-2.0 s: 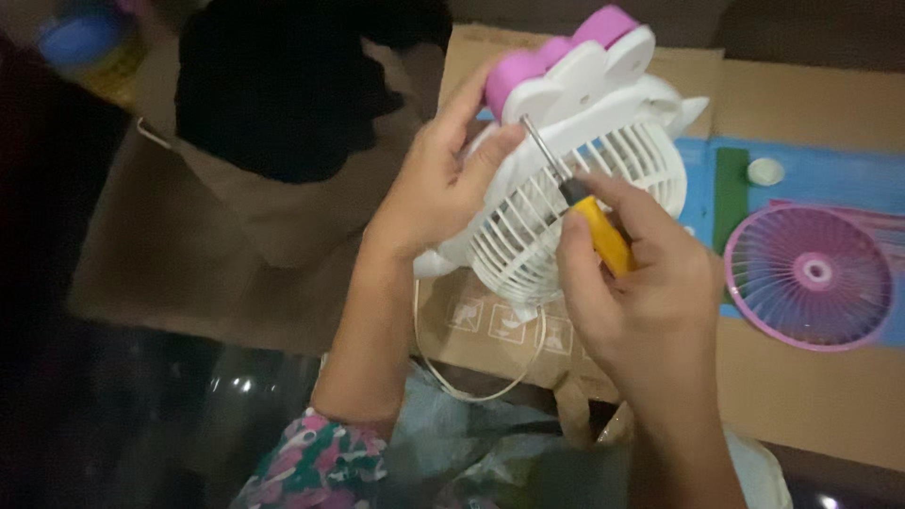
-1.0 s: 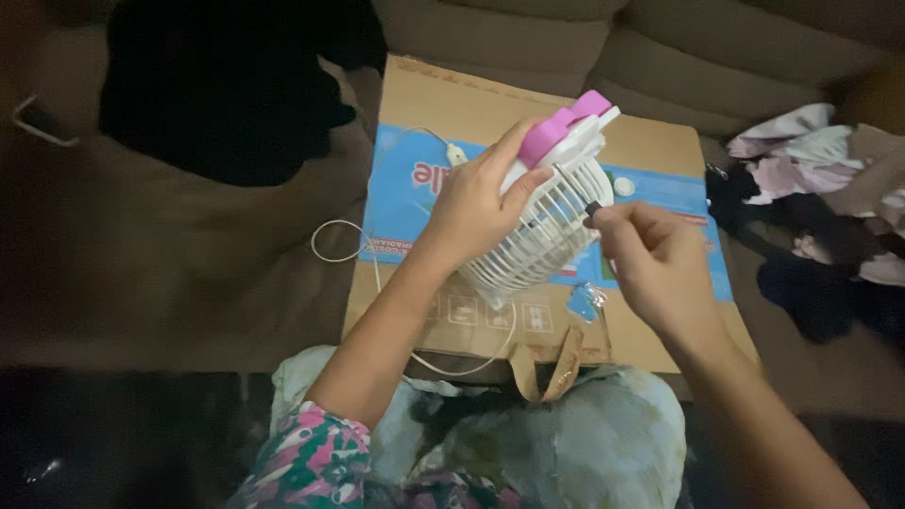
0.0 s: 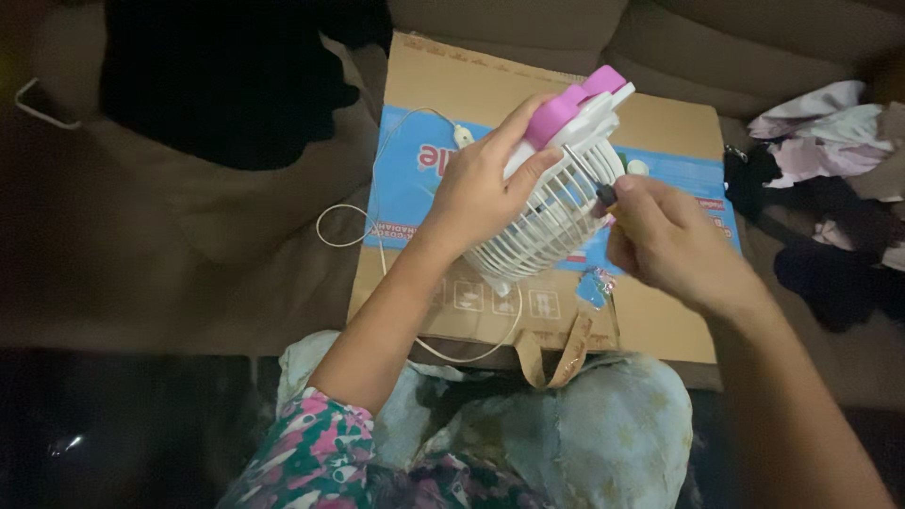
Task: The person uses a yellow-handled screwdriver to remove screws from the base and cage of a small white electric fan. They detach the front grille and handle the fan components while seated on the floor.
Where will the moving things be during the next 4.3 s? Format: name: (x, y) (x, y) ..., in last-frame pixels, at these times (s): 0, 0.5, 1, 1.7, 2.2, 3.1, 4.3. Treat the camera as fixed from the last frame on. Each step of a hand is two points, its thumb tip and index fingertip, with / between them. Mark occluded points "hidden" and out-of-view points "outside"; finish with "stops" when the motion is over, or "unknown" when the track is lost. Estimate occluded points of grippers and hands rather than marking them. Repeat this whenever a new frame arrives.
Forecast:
small white and pink electric fan: (544, 191) (546, 193) (535, 203) (547, 197) (541, 210) (533, 217) (541, 207)
yellow-handled screwdriver: (608, 197) (605, 197) (607, 216) (633, 209) (618, 170) (598, 177) (629, 160)
left hand: (557, 155)/(544, 93) (572, 166)/(549, 104) (584, 177)/(559, 116) (556, 152)/(532, 108) (553, 159)/(519, 173) (578, 161)/(537, 184) (563, 173)/(561, 112)
right hand: (619, 185)/(602, 224) (603, 196)/(608, 195) (589, 216)/(584, 192) (605, 203)/(623, 191) (548, 188)/(649, 104) (546, 192)/(638, 112) (591, 163)/(661, 115)

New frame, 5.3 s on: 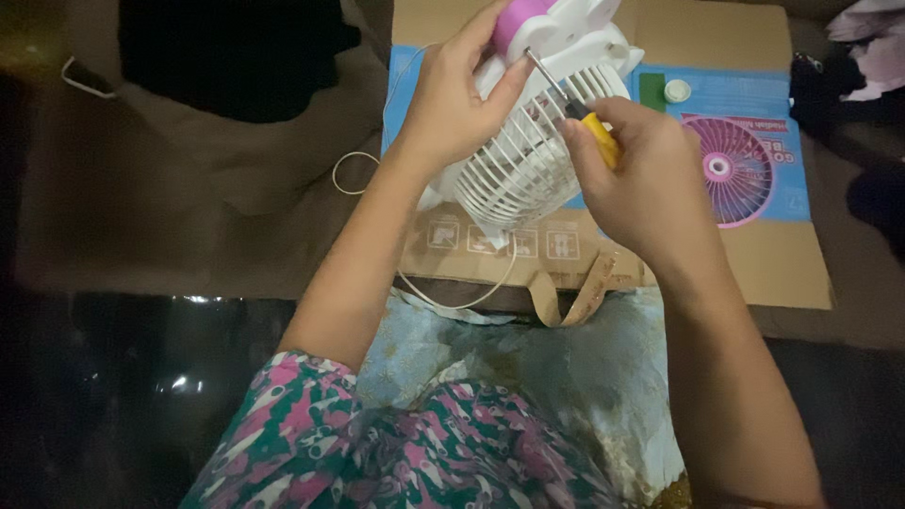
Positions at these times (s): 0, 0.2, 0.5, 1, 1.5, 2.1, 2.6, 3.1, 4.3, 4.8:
yellow-handled screwdriver: (581, 116) (583, 107) (583, 103) (588, 93) (596, 88) (599, 86) (598, 78) (588, 91) (587, 74) (591, 67)
left hand: (531, 65)/outside (531, 68)/(524, 5) (537, 64)/outside (535, 64)/outside (541, 56)/outside (545, 55)/outside (546, 48)/outside (535, 51)/outside (524, 45)/(547, 4) (524, 42)/(549, 4)
right hand: (568, 127)/(580, 121) (584, 115)/(596, 131) (576, 123)/(604, 115) (577, 110)/(619, 119) (599, 83)/(619, 108) (599, 83)/(616, 102) (594, 95)/(612, 82) (592, 121)/(584, 69) (578, 97)/(619, 74) (575, 85)/(616, 87)

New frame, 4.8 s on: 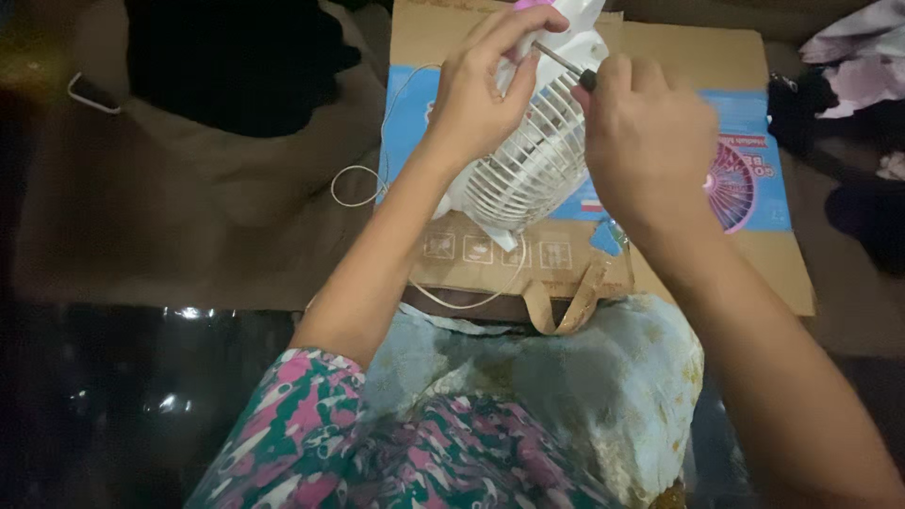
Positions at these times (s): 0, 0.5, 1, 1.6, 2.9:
left hand: (529, 59)/(552, 24) (529, 55)/(551, 19) (551, 66)/(555, 32) (531, 66)/(556, 25) (527, 60)/(551, 15)
right hand: (576, 98)/(614, 100) (598, 87)/(600, 102) (585, 100)/(621, 72) (622, 77)/(607, 109) (586, 89)/(610, 87)

